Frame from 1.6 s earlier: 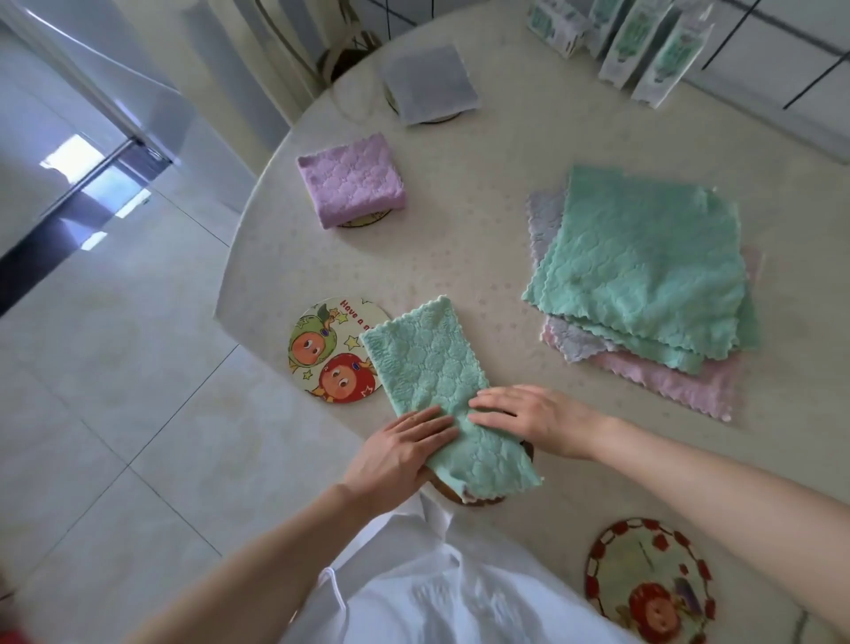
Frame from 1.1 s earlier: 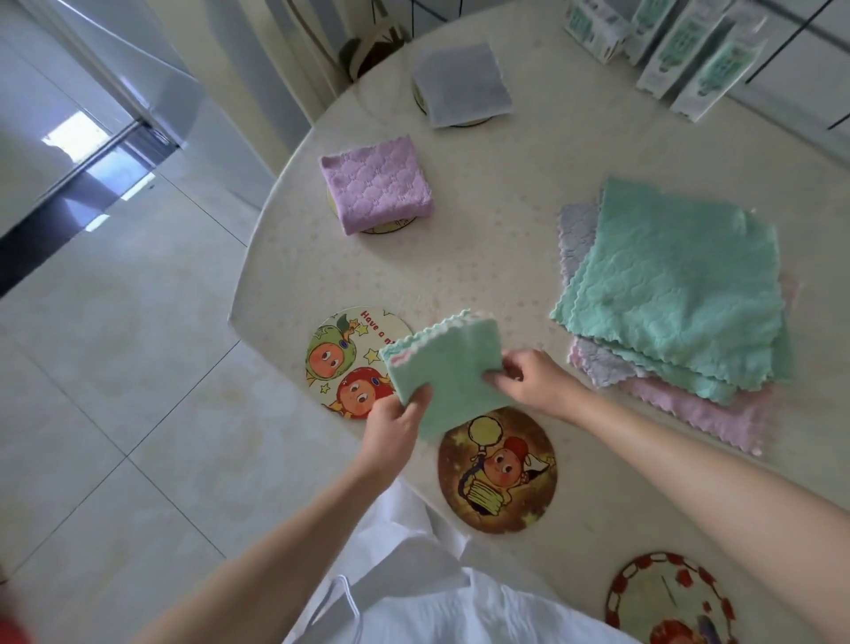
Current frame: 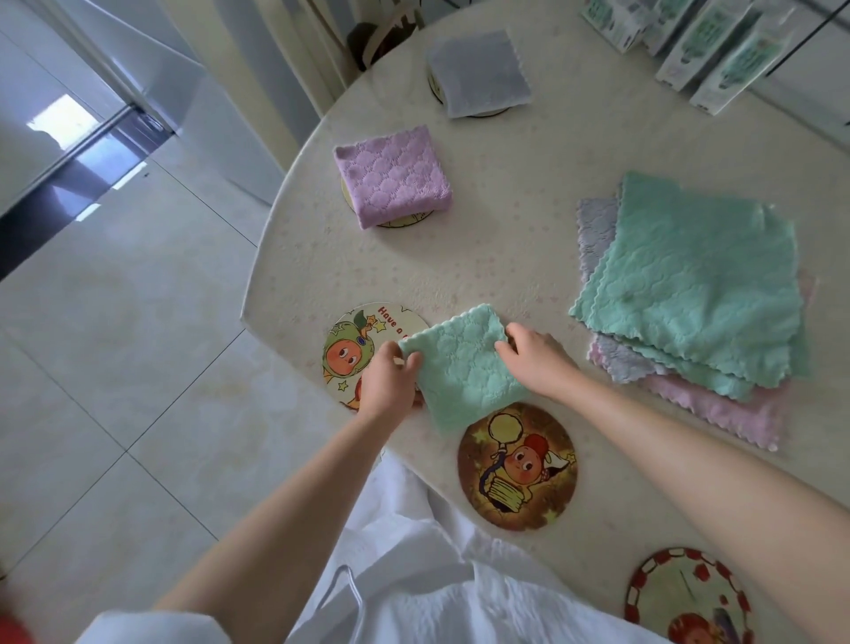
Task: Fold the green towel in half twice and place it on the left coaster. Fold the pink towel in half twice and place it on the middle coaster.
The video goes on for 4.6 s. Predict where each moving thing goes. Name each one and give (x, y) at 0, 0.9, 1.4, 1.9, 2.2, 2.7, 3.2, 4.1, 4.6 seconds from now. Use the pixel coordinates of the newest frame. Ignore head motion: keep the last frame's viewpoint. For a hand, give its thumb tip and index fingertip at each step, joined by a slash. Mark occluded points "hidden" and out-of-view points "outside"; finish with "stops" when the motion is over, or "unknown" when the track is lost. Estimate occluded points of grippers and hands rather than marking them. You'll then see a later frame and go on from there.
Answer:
green towel with pink reverse: (462, 365) (466, 371) (456, 358) (379, 358) (379, 358) (403, 368) stops
pink and green towel: (697, 279) (697, 279) (697, 279) (697, 279) (697, 279) (697, 279) (697, 279) (697, 273) (780, 222)
left hand: (414, 349)/(411, 353) (421, 358)/(411, 329) (409, 355)/(404, 341) (329, 343)/(327, 333) (323, 339)/(326, 324) (424, 336)/(436, 319) (623, 364)/(641, 343) (618, 311)/(630, 301) (732, 174)/(736, 168)
right hand: (502, 340)/(514, 356) (505, 375)/(530, 386) (498, 380)/(510, 373) (423, 384)/(425, 382) (428, 384)/(441, 386) (551, 422)/(550, 414) (746, 407)/(743, 388) (768, 368)/(755, 355) outside

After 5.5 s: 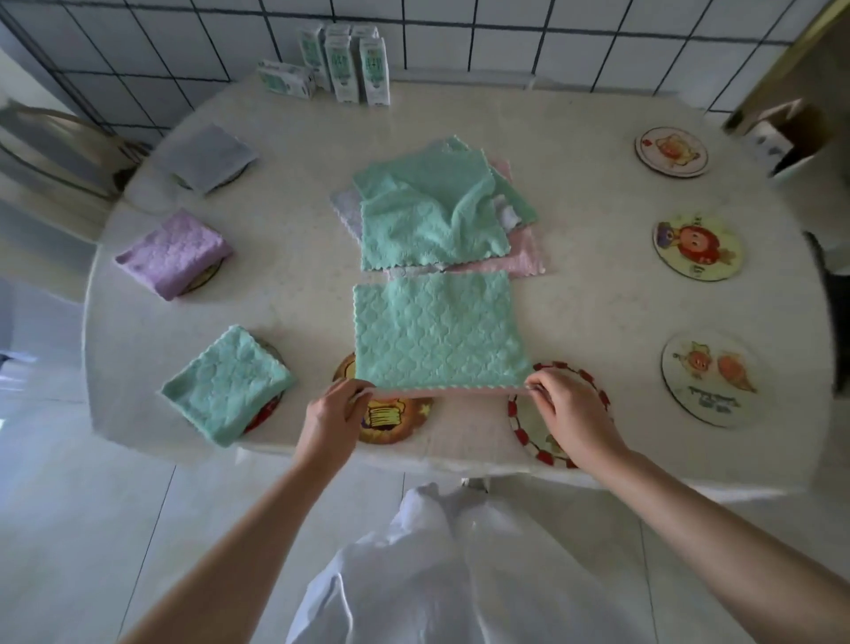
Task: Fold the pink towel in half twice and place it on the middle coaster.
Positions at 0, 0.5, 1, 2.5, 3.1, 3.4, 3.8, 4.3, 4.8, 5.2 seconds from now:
pink and green towel: (438, 335) (443, 396) (444, 382) (443, 362) (442, 367) (443, 367) (444, 365) (441, 362) (439, 363) (439, 374)
left hand: (365, 396)/(371, 391) (353, 458)/(360, 453) (351, 370)/(354, 369) (430, 427)/(438, 392) (373, 453)/(371, 403) (372, 450)/(368, 399) (387, 439)/(374, 395) (489, 423)/(479, 377) (490, 422)/(484, 377) (495, 415)/(489, 383)
right hand: (531, 393)/(530, 388) (534, 462)/(545, 464) (538, 361)/(536, 357) (484, 409)/(462, 373) (529, 435)/(505, 405) (535, 431)/(514, 409) (546, 420)/(514, 405) (538, 397)/(527, 403) (539, 398)/(528, 404) (527, 407)/(531, 415)

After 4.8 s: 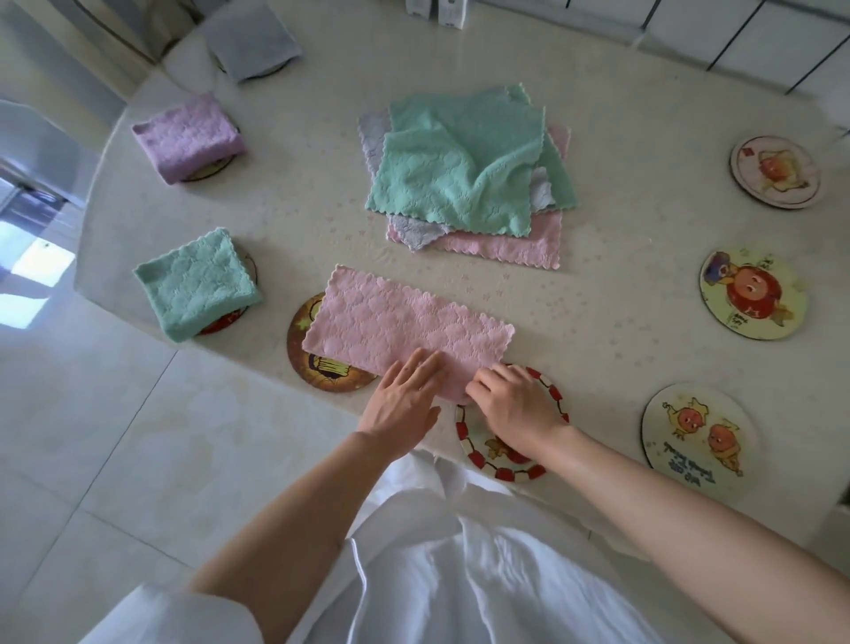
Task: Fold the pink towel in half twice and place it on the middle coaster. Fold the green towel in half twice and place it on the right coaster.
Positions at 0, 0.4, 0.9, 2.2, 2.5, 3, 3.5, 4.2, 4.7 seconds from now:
pink and green towel: (406, 329) (394, 342) (395, 387) (372, 351) (372, 351) (374, 354) (360, 343) (332, 336) (337, 333)
left hand: (435, 406)/(445, 359) (436, 401)/(444, 366) (401, 433)/(422, 408) (322, 343)/(321, 343) (319, 340)/(313, 338) (331, 343)/(324, 333) (323, 342)/(319, 332) (284, 327)/(276, 324) (326, 264)/(335, 252)
right hand: (494, 399)/(480, 401) (462, 405)/(468, 414) (495, 395)/(426, 394) (398, 316)/(403, 317) (399, 315)/(413, 319) (414, 357)/(435, 345) (419, 356)/(427, 346) (392, 340)/(402, 334) (455, 287)/(457, 285)

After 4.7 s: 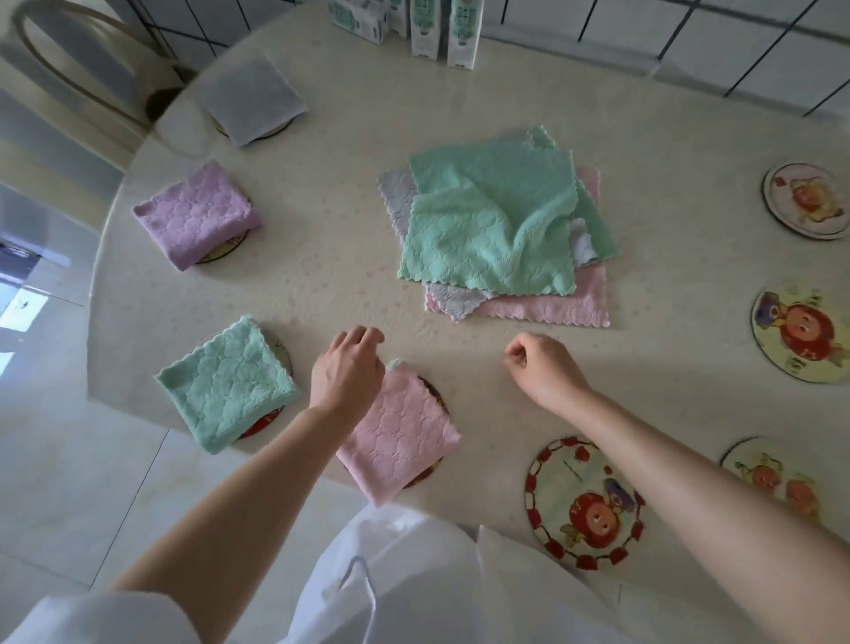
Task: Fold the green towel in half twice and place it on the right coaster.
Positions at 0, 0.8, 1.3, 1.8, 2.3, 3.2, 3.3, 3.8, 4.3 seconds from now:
pink and green towel: (490, 219) (489, 219) (498, 192) (566, 154) (586, 369) (569, 457) (567, 456) (559, 432) (555, 426)
left hand: (370, 352)/(377, 335) (483, 290)/(479, 250) (426, 230)/(433, 221) (466, 163)/(489, 142) (488, 410)/(513, 391) (472, 508)/(484, 498) (472, 483)/(479, 474) (469, 410)/(478, 426) (464, 387)/(473, 407)
right hand: (509, 361)/(509, 357) (564, 279)/(562, 276) (593, 162)/(592, 170) (715, 148)/(715, 153) (726, 450)/(736, 455) (684, 565)/(681, 551) (686, 533)/(689, 526) (673, 421)/(661, 414) (666, 401)/(661, 409)

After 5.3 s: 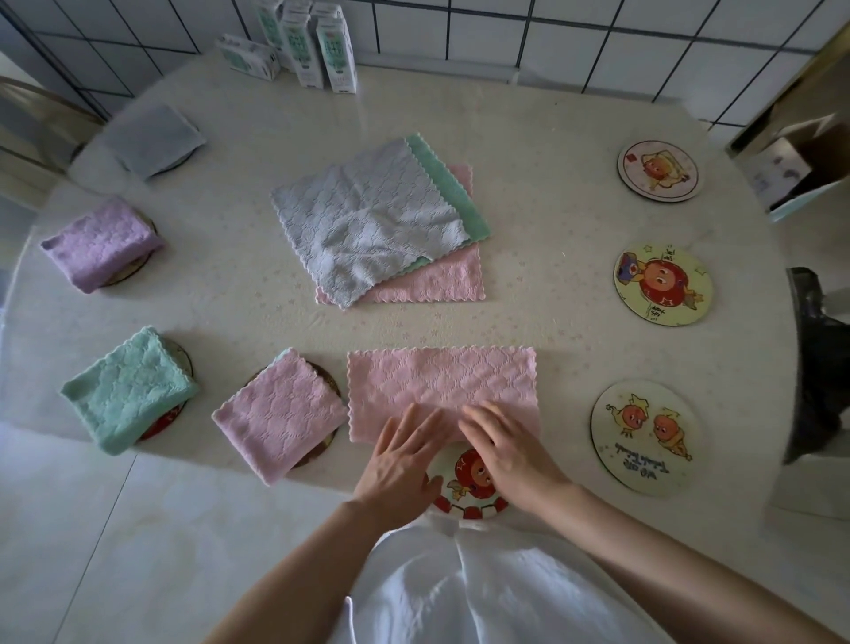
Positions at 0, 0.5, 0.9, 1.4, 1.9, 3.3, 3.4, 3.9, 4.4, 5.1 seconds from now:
pink and green towel: (444, 389) (444, 393) (443, 393) (468, 395) (462, 412) (441, 395) (442, 399) (444, 397) (442, 389) (438, 393)
left hand: (437, 475)/(450, 419) (372, 487)/(375, 432) (374, 498)/(374, 441) (380, 477)/(373, 426) (474, 524)/(491, 466) (420, 421)/(429, 429) (417, 416)/(424, 426) (391, 402)/(388, 398) (376, 378)/(365, 367) (399, 405)/(390, 365)
right hand: (504, 452)/(464, 415) (553, 478)/(513, 432) (545, 463)/(511, 431) (555, 461)/(538, 453) (510, 530)/(499, 515) (493, 407)/(492, 397) (485, 390)/(495, 397) (450, 360)/(459, 341) (446, 339)/(450, 339) (471, 397)/(466, 363)

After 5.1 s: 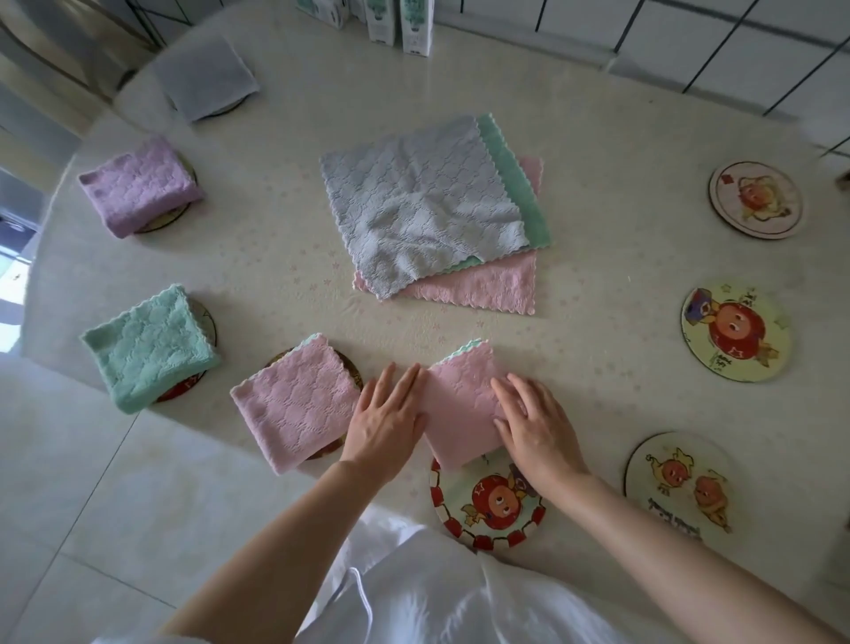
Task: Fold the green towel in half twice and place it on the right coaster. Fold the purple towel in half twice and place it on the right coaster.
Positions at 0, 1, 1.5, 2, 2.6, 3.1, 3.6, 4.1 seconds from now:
pink and green towel: (464, 404) (475, 422) (485, 470) stops
grey and purple towel: (421, 203) (421, 203) (421, 203) (421, 203) (421, 203) (415, 200) (414, 200) (433, 147)
left hand: (423, 415)/(420, 370) (434, 401)/(422, 385) (434, 469)/(430, 460) (423, 459)/(417, 448) (402, 315)/(407, 294) (390, 297)/(404, 266) (381, 282)/(387, 276) (366, 165)/(375, 156)
right hand: (501, 419)/(501, 381) (514, 425)/(521, 433) (542, 473)/(548, 458) (572, 465)/(563, 455) (530, 294)/(523, 284) (525, 240)/(498, 235) (509, 225)/(499, 234) (553, 119)/(539, 121)

